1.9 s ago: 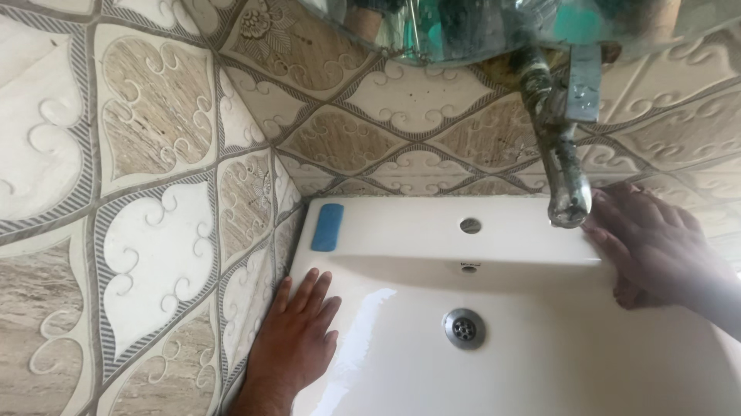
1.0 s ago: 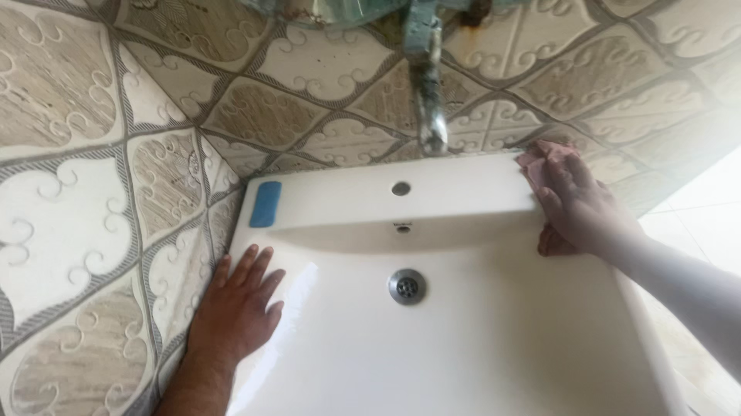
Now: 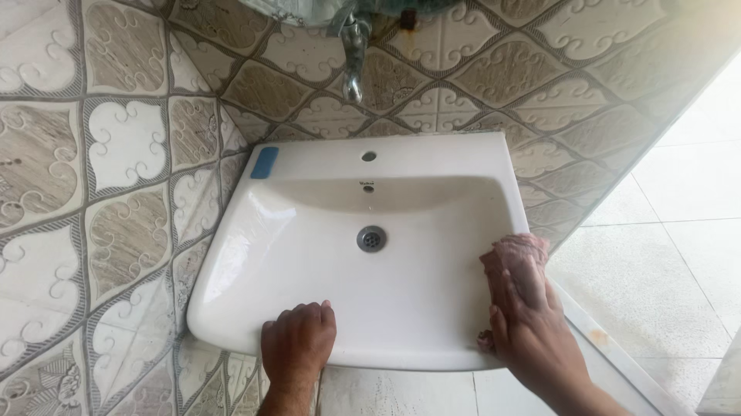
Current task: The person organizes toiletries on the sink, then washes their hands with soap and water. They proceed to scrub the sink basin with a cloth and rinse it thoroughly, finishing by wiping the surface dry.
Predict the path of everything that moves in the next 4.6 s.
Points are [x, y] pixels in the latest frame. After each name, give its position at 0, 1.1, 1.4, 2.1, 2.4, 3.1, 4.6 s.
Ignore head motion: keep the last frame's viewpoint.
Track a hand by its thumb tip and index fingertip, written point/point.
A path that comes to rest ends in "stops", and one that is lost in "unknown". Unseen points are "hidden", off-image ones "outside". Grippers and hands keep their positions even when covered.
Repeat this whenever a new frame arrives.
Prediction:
pink cloth: [512, 275] [501, 173] [507, 271] [512, 254] [509, 214] [514, 237] [513, 197]
left hand: [326, 303]/[316, 333] [331, 308]/[324, 337] [329, 307]/[323, 329] [326, 311]/[321, 335] [325, 308]/[320, 332] [329, 307]/[323, 333] [368, 330]/[346, 300]
right hand: [496, 302]/[489, 248] [478, 205]/[493, 155] [481, 304]/[500, 236] [481, 279]/[511, 208] [479, 244]/[507, 175] [488, 259]/[511, 208] [495, 193]/[525, 171]

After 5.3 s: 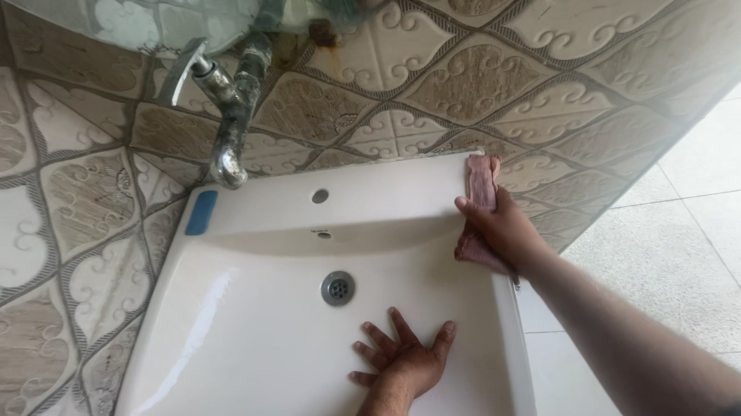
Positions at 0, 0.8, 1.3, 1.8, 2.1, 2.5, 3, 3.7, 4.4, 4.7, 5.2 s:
pink cloth: [482, 202] [478, 195] [499, 283] [512, 298] [499, 248] [502, 275] [488, 197] [493, 226] [507, 274] [476, 201] [535, 327]
right hand: [459, 208]/[483, 204] [454, 198]/[489, 191] [473, 284]/[503, 248] [481, 310]/[512, 285] [470, 251]/[506, 248] [473, 284]/[508, 276] [462, 188]/[492, 199] [466, 219]/[493, 239] [478, 267]/[511, 264] [450, 215]/[494, 175] [558, 341]/[544, 295]

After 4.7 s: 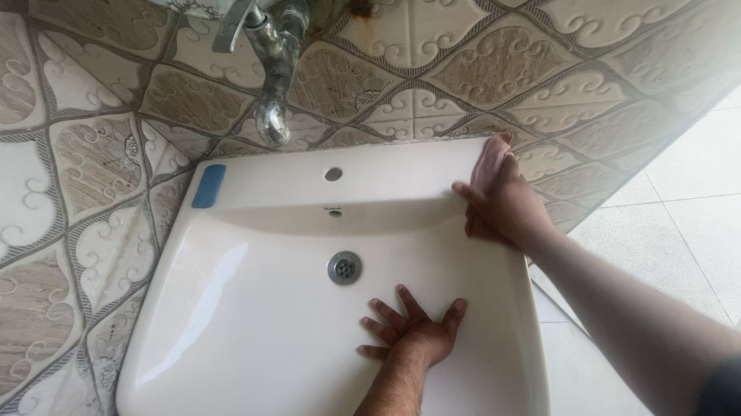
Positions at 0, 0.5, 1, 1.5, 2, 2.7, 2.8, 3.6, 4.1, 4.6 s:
pink cloth: [489, 179] [545, 309] [526, 272] [527, 293] [521, 315] [506, 284] [487, 215] [491, 197] [529, 339] [503, 188]
right hand: [461, 192]/[508, 152] [569, 324]/[556, 278] [544, 301]/[527, 278] [567, 356]/[547, 301] [550, 365]/[542, 325] [500, 292]/[522, 239] [483, 213]/[505, 173] [488, 182]/[509, 166] [521, 327]/[538, 308] [511, 157]/[509, 175]

